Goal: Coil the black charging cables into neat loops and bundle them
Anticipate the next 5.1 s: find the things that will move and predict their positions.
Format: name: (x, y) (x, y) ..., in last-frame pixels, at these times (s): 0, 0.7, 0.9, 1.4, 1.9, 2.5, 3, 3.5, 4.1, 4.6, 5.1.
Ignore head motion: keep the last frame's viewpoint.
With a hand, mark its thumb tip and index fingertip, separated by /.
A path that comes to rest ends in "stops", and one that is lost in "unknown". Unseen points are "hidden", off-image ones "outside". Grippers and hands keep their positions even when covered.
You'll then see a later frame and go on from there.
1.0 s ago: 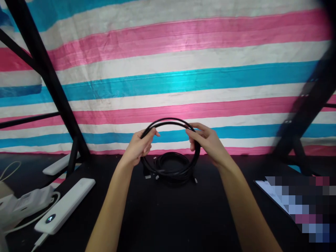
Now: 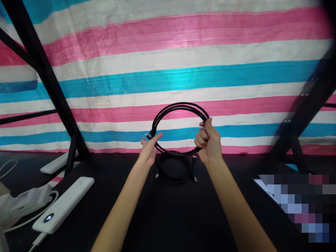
black charging cable: (180, 129) (173, 153) (173, 159) (173, 162) stops
right hand: (209, 115)/(200, 126) (186, 148)/(184, 148) (184, 154)/(184, 150) (196, 151)/(195, 152) (195, 151)/(194, 155) (183, 155)/(179, 151) (190, 150)/(189, 148) unknown

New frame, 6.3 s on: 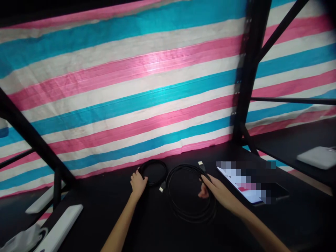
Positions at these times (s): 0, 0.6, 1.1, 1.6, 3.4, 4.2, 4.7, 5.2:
black charging cable: (190, 192) (182, 200) (179, 195) (126, 165) (117, 132) (67, 186) (63, 181) (54, 172)
bundle of coiled black cables: (154, 173) (177, 204) (177, 204) (177, 204) (177, 204) (177, 204) (177, 204) (169, 199)
left hand: (144, 177)/(138, 170) (148, 183)/(151, 180) (170, 181)/(172, 184) (35, 151)/(32, 149) unknown
right hand: (200, 175)/(202, 188) (188, 176)/(188, 183) (179, 173)/(176, 181) (156, 212)/(187, 224) (163, 105)/(164, 112) (76, 165)/(74, 166) (155, 176)/(165, 171) (179, 189)/(181, 190)

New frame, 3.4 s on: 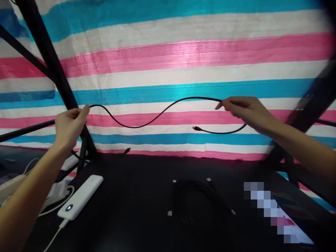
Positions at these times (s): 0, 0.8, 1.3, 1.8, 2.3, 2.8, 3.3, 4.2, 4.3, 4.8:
black charging cable: (155, 119) (97, 159) (96, 156) (88, 145) (62, 163) (120, 141) (197, 128) (194, 152) (191, 154) (185, 167)
bundle of coiled black cables: (198, 204) (198, 204) (198, 204) (189, 200) (117, 167) stops
right hand: (223, 102)/(218, 110) (119, 143)/(115, 143) (184, 174)/(193, 172) (199, 193)/(201, 194) (136, 165)/(136, 168) (154, 127)/(164, 150) (257, 89)/(247, 97) (219, 114)/(210, 110) (214, 118)/(206, 114) (200, 156)/(188, 151)

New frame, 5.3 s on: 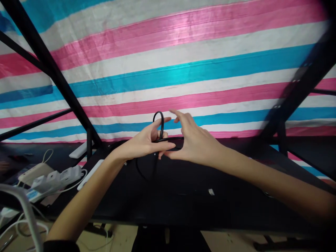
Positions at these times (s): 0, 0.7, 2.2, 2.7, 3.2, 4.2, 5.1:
black charging cable: (160, 146) (180, 124) (181, 146) (183, 143) (177, 147) (180, 162) (176, 168)
left hand: (177, 146)/(177, 122) (144, 121)/(145, 122) (173, 134)/(171, 136) (167, 136)/(158, 123) (162, 141)/(163, 140) (172, 153)/(162, 132) (159, 156)/(169, 136)
right hand: (165, 149)/(166, 113) (204, 109)/(218, 117) (187, 131)/(195, 144) (196, 127)/(199, 141) (191, 139)/(194, 154) (179, 145)/(178, 147) (176, 147)/(171, 153)

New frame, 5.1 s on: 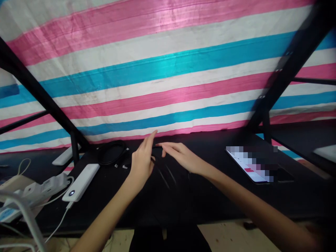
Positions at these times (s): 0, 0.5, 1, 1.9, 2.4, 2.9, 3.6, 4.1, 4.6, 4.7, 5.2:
black charging cable: (165, 168) (166, 173) (171, 163) (175, 157) (176, 143) (159, 147) (161, 153) (184, 133) (162, 143) (162, 145) (165, 152)
left hand: (148, 157)/(157, 134) (150, 152)/(157, 149) (152, 150)/(152, 146) (137, 158)/(136, 155) (127, 147)/(123, 151) (139, 128)/(138, 139) (135, 145)/(133, 152) (149, 141)/(152, 144) (142, 137)/(131, 124) (144, 139)/(129, 121) (171, 160)/(172, 130)
right hand: (163, 146)/(160, 153) (172, 154)/(168, 159) (177, 145)/(177, 149) (209, 126)/(210, 133) (255, 124)/(252, 136) (204, 133)/(196, 124) (203, 137)/(203, 140) (218, 116)/(209, 127) (182, 143)/(180, 134) (182, 150)/(181, 125) (172, 158)/(165, 135)

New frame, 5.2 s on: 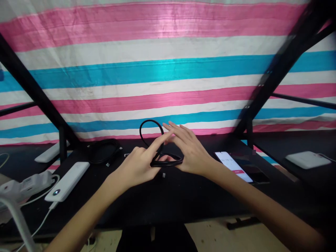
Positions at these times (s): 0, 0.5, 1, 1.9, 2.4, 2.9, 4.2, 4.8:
black charging cable: (160, 150) (165, 158) (167, 158) (164, 156) (161, 144) (159, 146) (162, 146) (168, 143)
left hand: (165, 158)/(169, 130) (162, 162)/(172, 152) (159, 143)/(161, 135) (149, 145)/(142, 133) (110, 129)/(112, 133) unknown
right hand: (167, 156)/(161, 134) (169, 162)/(159, 146) (175, 142)/(170, 144) (181, 143)/(182, 154) (200, 136)/(196, 140) (223, 127)/(214, 133) (189, 131)/(182, 136) (179, 138)/(172, 138)

